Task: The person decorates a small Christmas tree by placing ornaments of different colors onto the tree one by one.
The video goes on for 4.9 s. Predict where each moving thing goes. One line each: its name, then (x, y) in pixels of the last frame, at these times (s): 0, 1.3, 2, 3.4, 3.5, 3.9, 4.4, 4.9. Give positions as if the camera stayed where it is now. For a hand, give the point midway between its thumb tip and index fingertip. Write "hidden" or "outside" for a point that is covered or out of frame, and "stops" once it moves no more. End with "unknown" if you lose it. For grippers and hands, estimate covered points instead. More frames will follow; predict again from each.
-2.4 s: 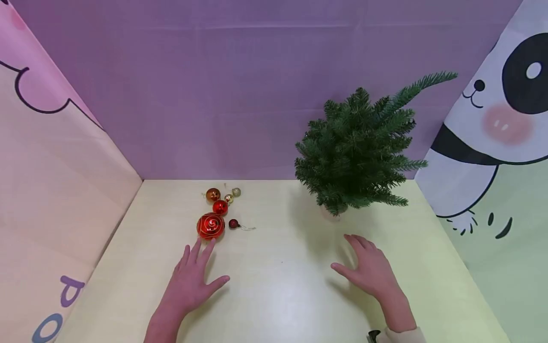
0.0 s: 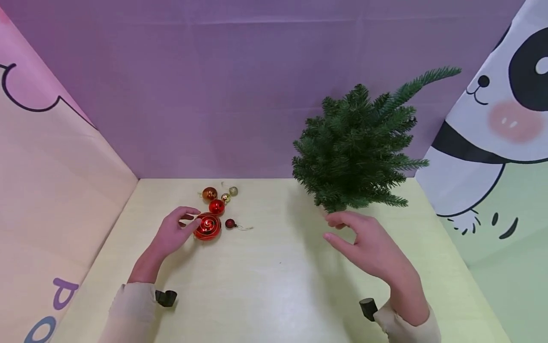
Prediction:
left hand: (196, 215) (190, 213) (193, 215) (196, 203) (195, 200) (194, 205) (194, 218) (204, 226)
right hand: (317, 228) (392, 135) (393, 121) (386, 118) (386, 118) (386, 122) stops

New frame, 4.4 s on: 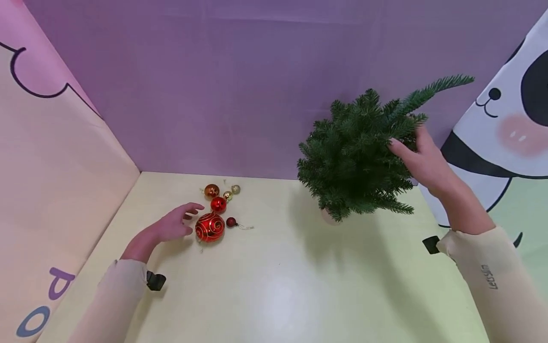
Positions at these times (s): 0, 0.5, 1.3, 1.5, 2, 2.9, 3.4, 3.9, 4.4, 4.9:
large red ornament with gold swirls: (210, 228) (209, 231) (207, 232) (208, 233) (208, 232) (212, 232) (224, 227) (241, 212) (248, 203) (251, 196)
left hand: (195, 218) (205, 226) (204, 232) (204, 232) (205, 231) (209, 228) (219, 225) (235, 211) (242, 203) (246, 197)

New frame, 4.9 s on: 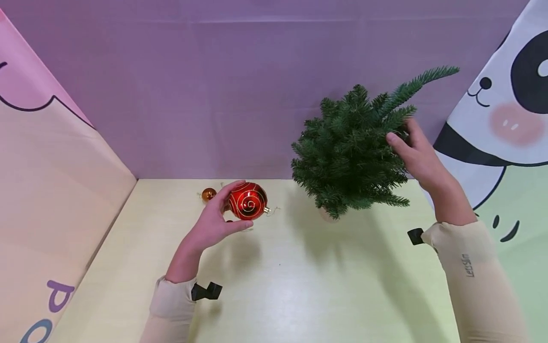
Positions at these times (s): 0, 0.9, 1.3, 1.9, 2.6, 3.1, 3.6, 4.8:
large red ornament with gold swirls: (247, 201) (253, 191) (254, 193) (252, 181) (256, 171) (260, 166) (266, 163) (273, 158)
left hand: (243, 201) (248, 192) (249, 193) (248, 181) (252, 174) (256, 169) (263, 166) (269, 161)
right hand: (388, 124) (387, 124) (385, 124) (383, 125) (381, 130) (382, 126) (386, 124) (372, 144)

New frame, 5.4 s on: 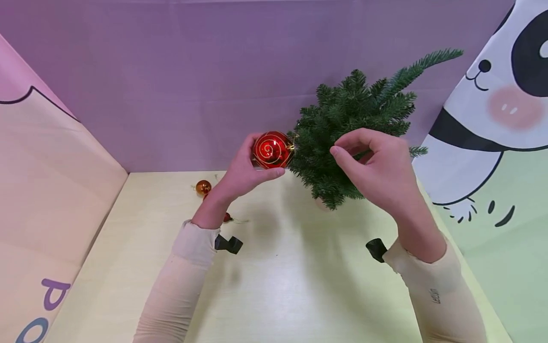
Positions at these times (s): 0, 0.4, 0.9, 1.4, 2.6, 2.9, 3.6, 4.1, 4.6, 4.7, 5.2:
large red ornament with gold swirls: (272, 151) (273, 153) (274, 154) (274, 157) (271, 160) (272, 161) (286, 174) (285, 182) (287, 184) (287, 182) (290, 187)
left hand: (270, 155) (271, 156) (270, 157) (270, 159) (268, 163) (269, 164) (269, 168) (280, 165) (286, 166) stops
right hand: (325, 151) (305, 157) (292, 161) (286, 161) (297, 155) (299, 158) (294, 154) stops

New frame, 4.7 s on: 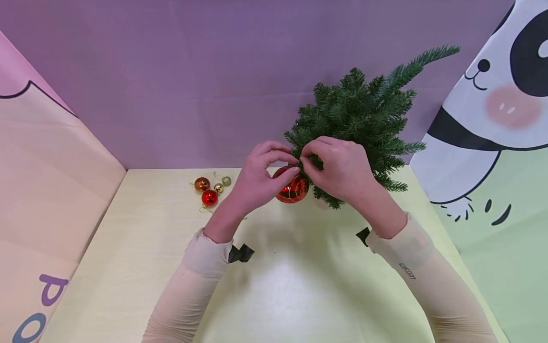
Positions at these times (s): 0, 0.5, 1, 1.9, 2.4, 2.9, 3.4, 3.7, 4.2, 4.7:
large red ornament with gold swirls: (290, 185) (294, 190) (288, 181) (290, 179) (289, 176) (288, 170) (289, 164) (289, 161) (290, 157) (290, 155)
left hand: (289, 168) (290, 165) (286, 159) (288, 154) (285, 153) (289, 145) (288, 140) (288, 136) (289, 131) (291, 127)
right hand: (296, 158) (295, 160) (294, 159) (292, 154) (297, 155) (300, 148) (298, 141) (299, 137) (299, 132) (300, 131)

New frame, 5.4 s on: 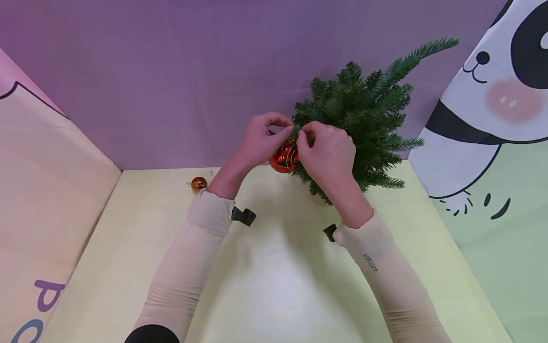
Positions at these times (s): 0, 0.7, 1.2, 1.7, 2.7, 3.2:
left hand: (286, 131) (280, 140) (269, 144) (250, 147) (230, 160) (222, 165)
right hand: (294, 133) (295, 141) (347, 131) (391, 112) (391, 103) (387, 105)

